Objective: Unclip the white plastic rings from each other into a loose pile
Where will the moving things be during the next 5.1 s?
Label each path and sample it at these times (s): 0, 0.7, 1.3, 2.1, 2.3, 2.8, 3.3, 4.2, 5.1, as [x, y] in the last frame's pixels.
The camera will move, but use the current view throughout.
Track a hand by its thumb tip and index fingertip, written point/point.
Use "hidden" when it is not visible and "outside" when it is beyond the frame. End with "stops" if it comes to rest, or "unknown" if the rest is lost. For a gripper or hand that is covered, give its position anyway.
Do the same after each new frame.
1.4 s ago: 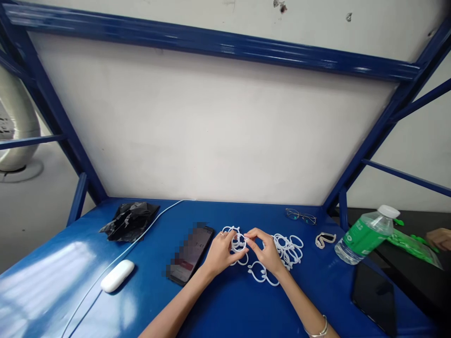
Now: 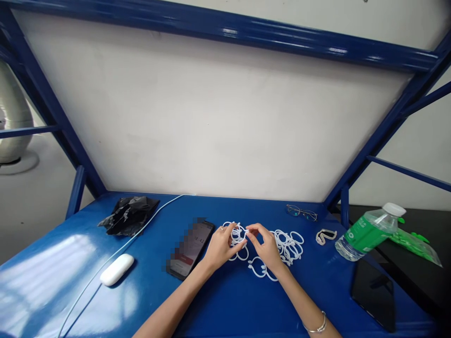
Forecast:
white plastic ring: [259, 267] [259, 267] [259, 267] [259, 267] [259, 267] [254, 259] [252, 248] [251, 233] [242, 235]
white plastic ring: [273, 272] [273, 272] [273, 272] [273, 272] [273, 272] [267, 268] [259, 259] [264, 262] [264, 262]
left hand: [244, 239]/[239, 227] [244, 241]/[241, 230] [244, 241]/[240, 230] [235, 233]/[233, 223] [235, 234]/[232, 224] [235, 235]/[232, 225] [237, 232]/[237, 224] [247, 244]/[247, 226] [245, 241]/[246, 224]
right hand: [248, 232]/[245, 230] [249, 234]/[249, 240] [249, 234]/[249, 241] [246, 256]/[253, 252] [247, 270]/[254, 260] [248, 254]/[253, 253] [251, 237]/[256, 241] [256, 227]/[257, 230] [251, 231]/[248, 231]

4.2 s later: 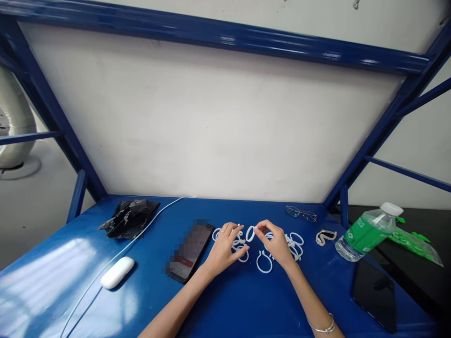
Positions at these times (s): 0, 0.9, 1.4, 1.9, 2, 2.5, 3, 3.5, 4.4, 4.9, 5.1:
white plastic ring: [250, 234] [242, 236] [240, 236] [239, 238] [239, 238] [240, 239] [239, 239] [233, 234] [234, 234] hidden hidden
white plastic ring: [264, 263] [264, 263] [264, 263] [264, 263] [264, 263] [264, 263] [264, 263] [264, 263] [255, 252] [242, 244] [240, 237]
left hand: [247, 246]/[246, 227] [245, 243]/[245, 225] [246, 244]/[244, 223] [246, 243]/[243, 230] [246, 243]/[242, 231] [246, 243]/[242, 232] [245, 242]/[242, 231] [234, 235]/[233, 225] [240, 238]/[238, 226] [246, 243]/[247, 245] [241, 236]/[243, 244]
right hand: [255, 228]/[256, 232] [251, 233]/[248, 232] [251, 234]/[248, 236] [250, 235]/[248, 240] [249, 235]/[248, 241] [249, 236]/[251, 244] [249, 236]/[249, 244] [255, 242]/[267, 249] [253, 238]/[259, 246] [248, 231]/[251, 240] [251, 230]/[251, 236]

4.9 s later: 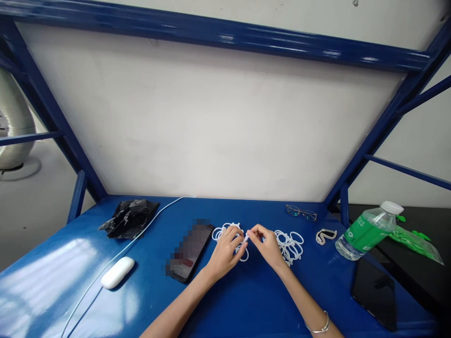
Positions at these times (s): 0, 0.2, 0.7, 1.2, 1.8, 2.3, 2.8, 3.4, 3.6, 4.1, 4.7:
white plastic ring: [242, 243] [240, 237] [240, 240] [242, 236] [241, 236] [241, 238] [240, 238] [234, 236] [234, 236] hidden hidden
white plastic ring: hidden hidden hidden hidden hidden hidden hidden [268, 242] [268, 241] [266, 239] [256, 234]
white plastic ring: hidden hidden hidden hidden hidden hidden hidden hidden hidden [272, 259] [264, 255]
left hand: [246, 243]/[247, 245] [241, 236]/[243, 244] [238, 229]/[244, 239] [249, 244]/[246, 224] [246, 242]/[244, 226] [247, 244]/[243, 228] [244, 242]/[243, 228] [235, 236]/[238, 223] [233, 236]/[235, 224] [233, 238]/[234, 225] [246, 243]/[246, 235]
right hand: [248, 230]/[251, 240] [251, 229]/[251, 236] [246, 235]/[243, 231] [250, 231]/[250, 233] [250, 233]/[248, 232] [251, 233]/[251, 237] [251, 233]/[250, 238] [268, 232]/[262, 226] [268, 235]/[262, 230] [266, 227]/[259, 227] [257, 228]/[248, 225]

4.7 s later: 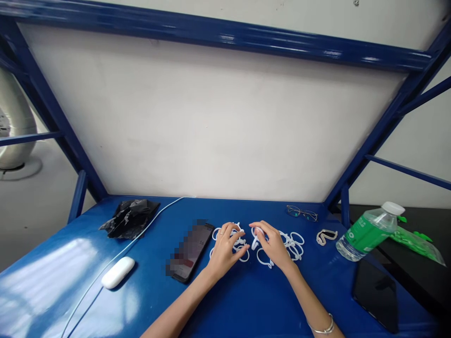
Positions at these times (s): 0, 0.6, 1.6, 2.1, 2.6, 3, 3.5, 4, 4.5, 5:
white plastic ring: [256, 235] [251, 238] [239, 234] [240, 233] [239, 236] [239, 237] [240, 239] [240, 240] [235, 237] [234, 236]
left hand: [247, 243]/[246, 235] [245, 238]/[244, 241] [232, 226]/[233, 235] [240, 232]/[237, 224] [246, 241]/[242, 225] [247, 242]/[242, 227] [247, 244]/[243, 230] [247, 244]/[243, 232] [239, 235]/[238, 224] [236, 237]/[236, 227]
right hand: [257, 228]/[249, 226] [254, 229]/[247, 229] [251, 240]/[247, 231] [250, 233]/[248, 231] [250, 234]/[247, 233] [251, 234]/[248, 235] [252, 234]/[250, 239] [251, 234]/[252, 241] [249, 237]/[249, 231] [255, 244]/[252, 234]

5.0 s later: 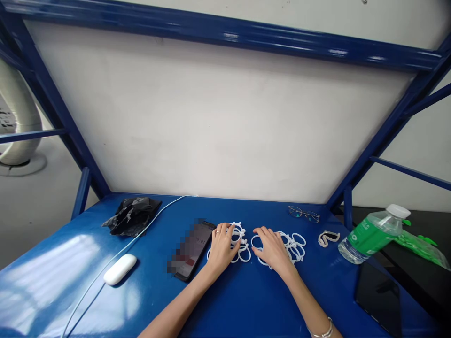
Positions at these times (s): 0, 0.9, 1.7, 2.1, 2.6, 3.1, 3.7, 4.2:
white plastic ring: [265, 256] [248, 235] [240, 239] [241, 239] [242, 244] [238, 252] [242, 259] [243, 259]
left hand: [237, 237]/[237, 227] [242, 242]/[248, 230] [234, 233]/[237, 239] [247, 244]/[244, 229] [249, 248]/[244, 241] [247, 257]/[237, 255] [250, 266]/[240, 263] [250, 265]/[241, 260]
right hand: [256, 245]/[253, 234] [249, 241]/[245, 222] [247, 240]/[240, 234] [251, 236]/[247, 235] [249, 237]/[248, 240] [246, 244]/[247, 253] [251, 254]/[254, 263] [252, 254]/[249, 256]

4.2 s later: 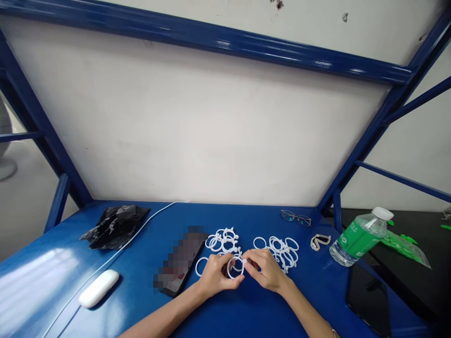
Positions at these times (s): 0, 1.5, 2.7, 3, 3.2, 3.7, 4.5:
white plastic ring: [235, 269] [235, 262] [233, 252] [233, 252] [233, 252] hidden hidden
white plastic ring: [260, 243] [260, 243] [259, 242] [257, 241] [253, 241] [242, 243] [235, 256]
left hand: [243, 275]/[233, 270] [237, 265]/[236, 254] [234, 255]/[234, 238] [235, 255]/[235, 238] [235, 254]/[235, 238] [235, 254]/[239, 239] [242, 263]/[240, 246]
right hand: [244, 262]/[242, 265] [244, 255]/[241, 260] [258, 245]/[255, 240] [260, 244]/[258, 245] [258, 243]/[255, 246] [252, 243]/[246, 244] [245, 254]/[238, 253]

